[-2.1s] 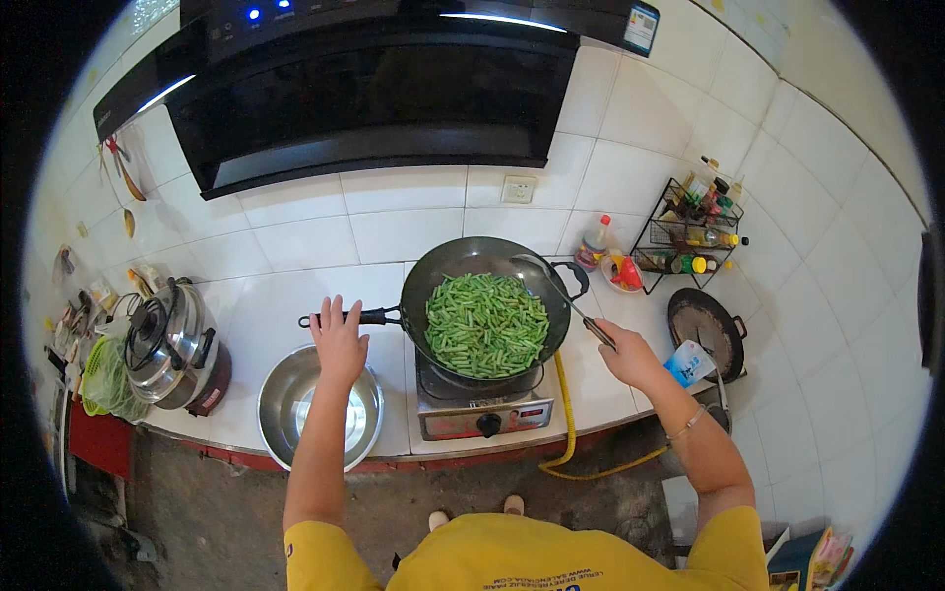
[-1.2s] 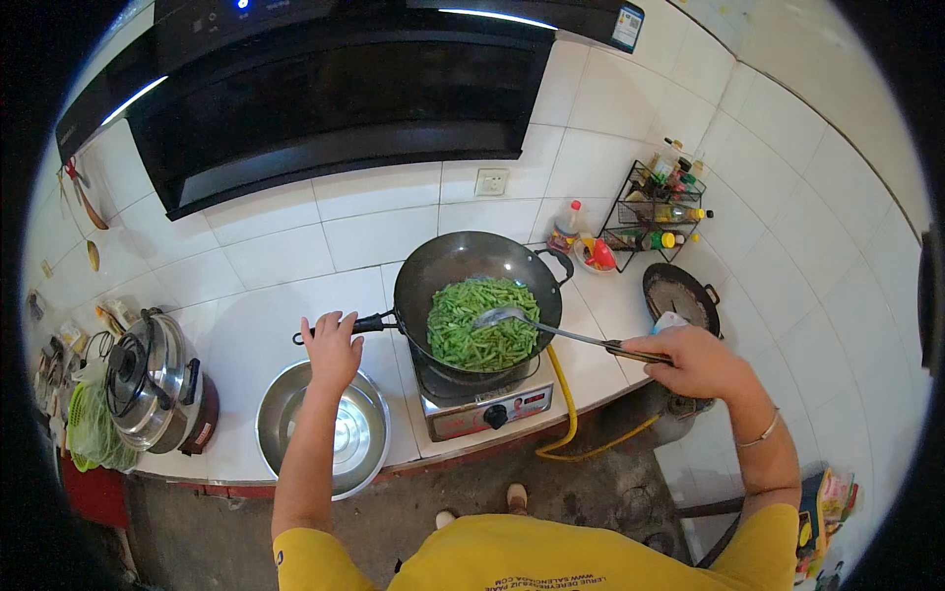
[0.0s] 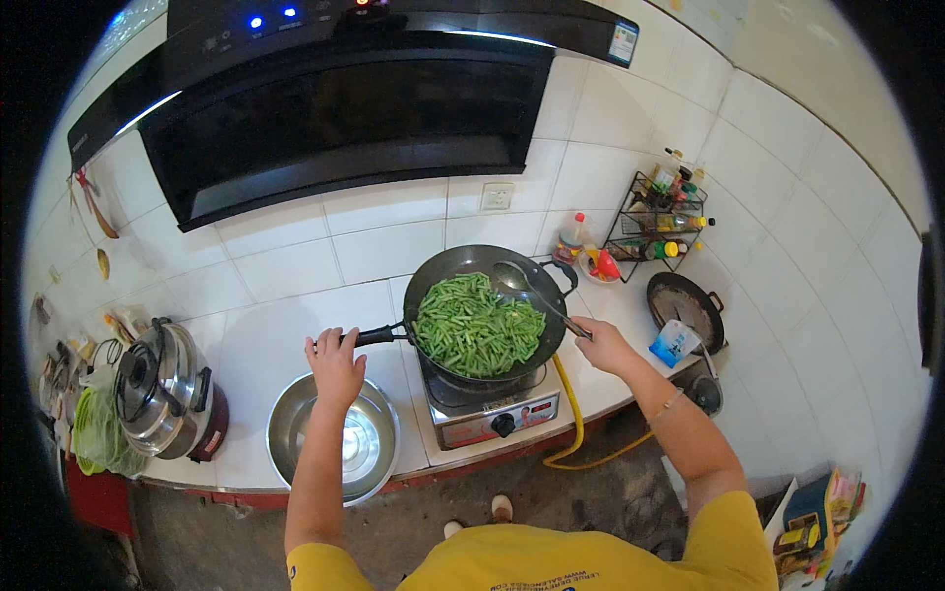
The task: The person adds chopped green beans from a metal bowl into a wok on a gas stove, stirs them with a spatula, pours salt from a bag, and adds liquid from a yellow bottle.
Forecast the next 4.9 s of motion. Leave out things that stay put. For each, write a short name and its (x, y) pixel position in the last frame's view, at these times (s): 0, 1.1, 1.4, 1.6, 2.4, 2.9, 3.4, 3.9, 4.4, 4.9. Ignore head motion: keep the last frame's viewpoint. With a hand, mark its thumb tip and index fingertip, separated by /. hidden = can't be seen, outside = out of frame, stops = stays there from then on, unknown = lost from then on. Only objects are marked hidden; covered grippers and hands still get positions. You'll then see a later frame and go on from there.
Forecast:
metal ladle with wooden handle: (546, 303) (528, 349) (565, 310) (545, 340) (529, 340) (560, 343) (552, 318) (518, 297) (537, 350) (559, 350)
right hand: (578, 342)/(567, 323) (584, 381)/(565, 364) (602, 354)/(589, 333) (583, 374)/(573, 357) (602, 363)/(575, 350) (622, 364)/(598, 351) (582, 341)/(568, 323) (557, 322)/(545, 308) (615, 361)/(587, 353) (620, 370)/(595, 357)

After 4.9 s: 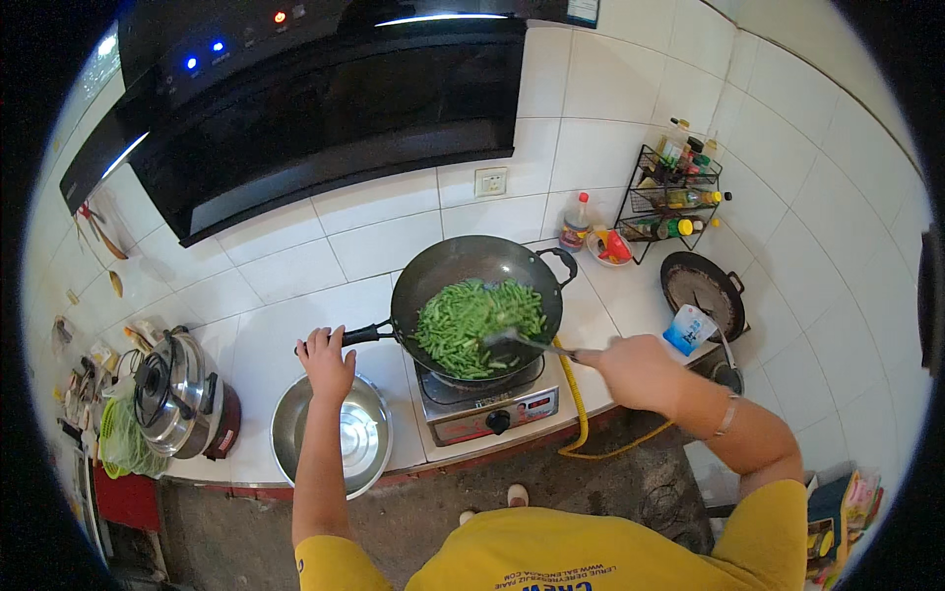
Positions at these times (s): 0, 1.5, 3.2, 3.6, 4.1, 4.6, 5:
metal ladle with wooden handle: (543, 347) (529, 335) (470, 324) (557, 340) (562, 303) (552, 297) (525, 316)
right hand: (611, 369)/(584, 354) (611, 363)/(583, 347) (540, 351)/(514, 338) (659, 356)/(626, 346) (632, 322)/(607, 313) (616, 319)/(597, 305) (578, 344)/(560, 330)

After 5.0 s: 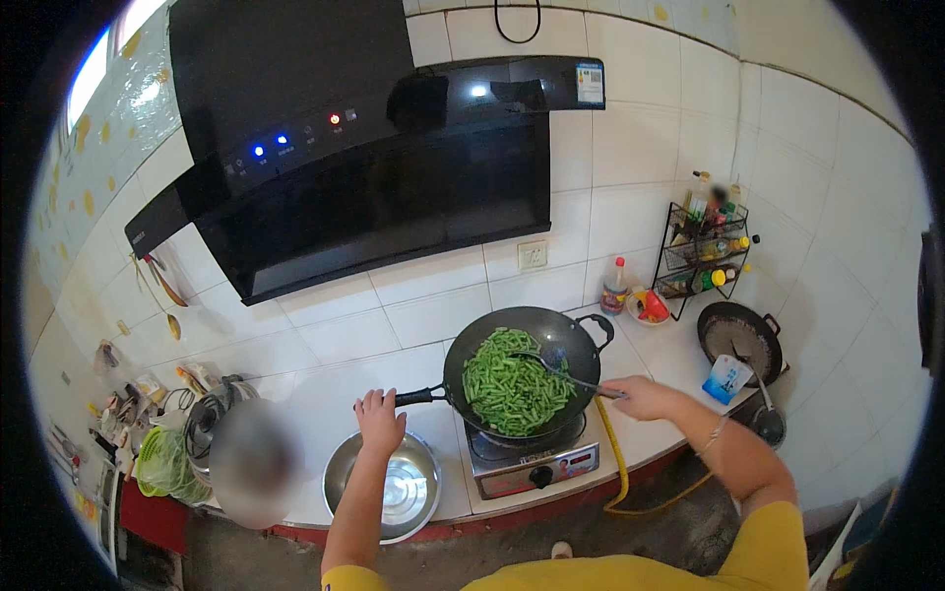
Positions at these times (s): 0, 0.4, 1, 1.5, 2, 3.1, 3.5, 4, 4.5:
metal ladle with wooden handle: (569, 378) (550, 358) (569, 394) (577, 378) (576, 375) (585, 416) (596, 350) (585, 353) (524, 404)
right hand: (618, 401)/(601, 389) (584, 387)/(571, 372) (655, 415)/(626, 404) (634, 404)/(615, 388) (622, 399)/(608, 382) (653, 426)/(630, 417) (637, 391)/(626, 371) (616, 386)/(605, 370) (595, 428)/(570, 413)

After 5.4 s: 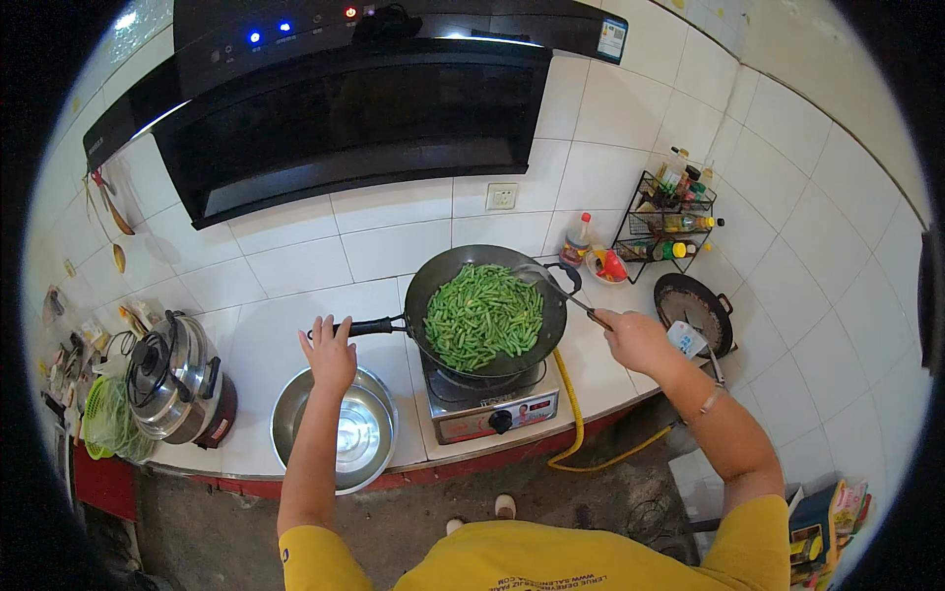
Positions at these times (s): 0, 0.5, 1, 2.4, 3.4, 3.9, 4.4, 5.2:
metal ladle with wooden handle: (569, 297) (557, 297) (525, 336) (532, 296) (570, 338) (548, 309) (524, 312) (534, 343)
right hand: (606, 338)/(593, 320) (585, 333)/(576, 316) (594, 359)/(570, 343) (568, 325)/(558, 312) (631, 345)/(609, 339) (586, 338)/(573, 321) (552, 331)/(540, 314) (596, 366)/(579, 350)

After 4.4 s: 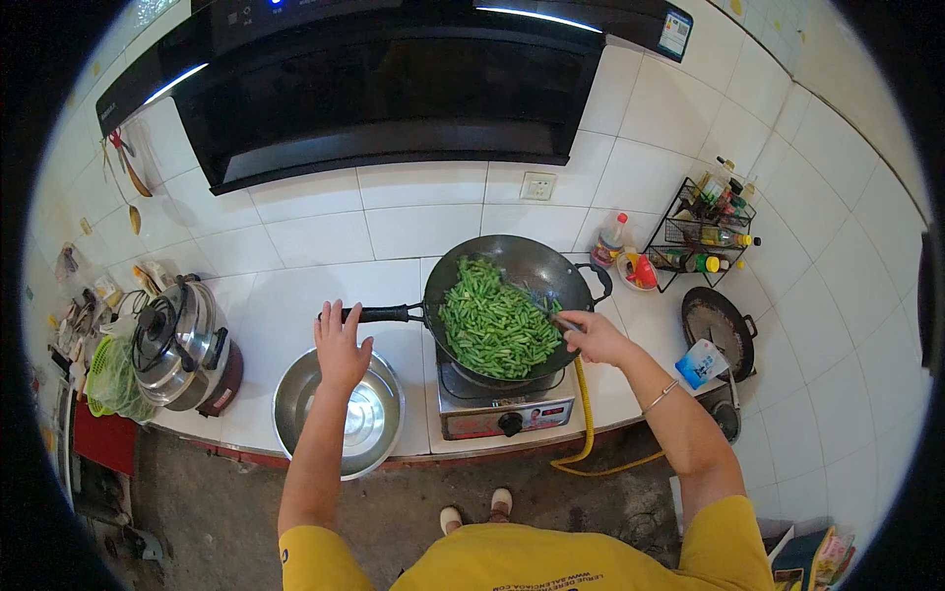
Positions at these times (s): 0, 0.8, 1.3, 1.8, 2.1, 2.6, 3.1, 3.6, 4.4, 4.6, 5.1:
metal ladle with wooden handle: (545, 312) (551, 348) (569, 346) (539, 316) (537, 348) (572, 359) (585, 334) (587, 346) stops
right hand: (573, 338)/(561, 317) (614, 382)/(598, 363) (604, 379)/(594, 360) (563, 342)/(550, 323) (627, 380)/(601, 365) (634, 387)/(617, 371) (635, 363)/(617, 350) (673, 345)/(679, 338) (635, 455)/(618, 423) (627, 454)/(610, 425) (605, 379)/(606, 349)

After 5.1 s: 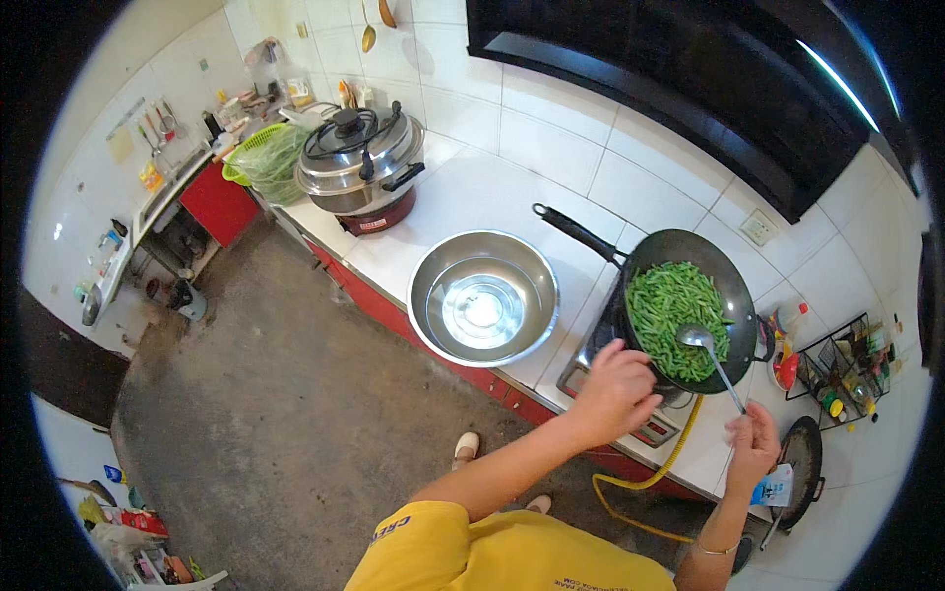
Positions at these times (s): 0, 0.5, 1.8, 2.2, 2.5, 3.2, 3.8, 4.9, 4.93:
green-labelled bottle with yellow flip cap: (856, 387) (856, 387) (856, 387) (856, 387) (856, 387) (880, 400) (869, 444) (817, 397) (818, 393)
left hand: (652, 402)/(641, 399) (635, 398)/(655, 350) (740, 447)/(767, 417) (824, 467)/(848, 455) (852, 432)/(867, 419) (880, 401)/(887, 392) (889, 437)/(899, 413) (734, 370)/(726, 365) (720, 380)/(712, 377)
right hand: (726, 429)/(743, 404) (674, 421)/(698, 376) (784, 492)/(817, 467) (835, 493)/(852, 478) (858, 450)/(868, 440) (853, 459)/(860, 450) (845, 472)/(865, 429) (813, 436)/(833, 394) (815, 431)/(835, 390)

